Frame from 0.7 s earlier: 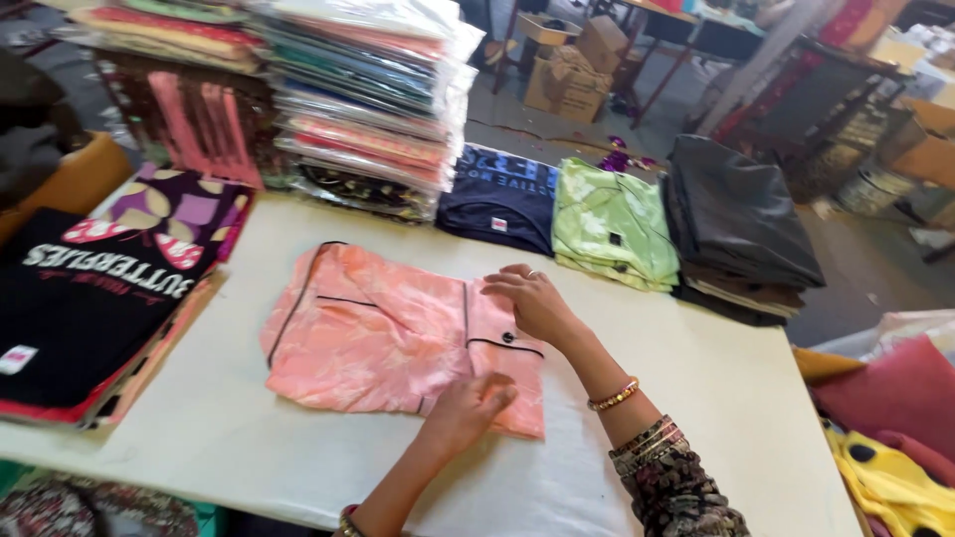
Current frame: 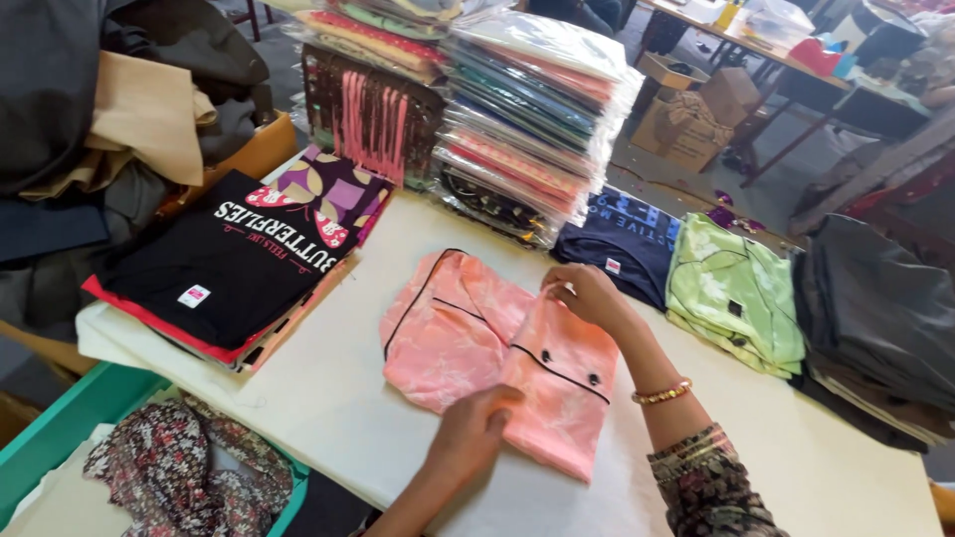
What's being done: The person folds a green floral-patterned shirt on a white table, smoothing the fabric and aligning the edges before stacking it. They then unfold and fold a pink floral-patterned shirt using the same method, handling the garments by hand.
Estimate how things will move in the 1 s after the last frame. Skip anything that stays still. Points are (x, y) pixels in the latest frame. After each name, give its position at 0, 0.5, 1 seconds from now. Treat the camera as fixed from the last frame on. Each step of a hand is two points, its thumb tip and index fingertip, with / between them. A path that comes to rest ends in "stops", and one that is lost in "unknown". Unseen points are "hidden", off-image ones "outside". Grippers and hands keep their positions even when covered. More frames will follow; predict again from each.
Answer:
pink floral shirt: (500, 362) (468, 350) (473, 346)
left hand: (509, 417)/(522, 405) (390, 364)/(386, 331) (410, 361)/(371, 318)
right hand: (551, 296)/(547, 288) (453, 254)/(454, 242) (462, 260)/(463, 250)

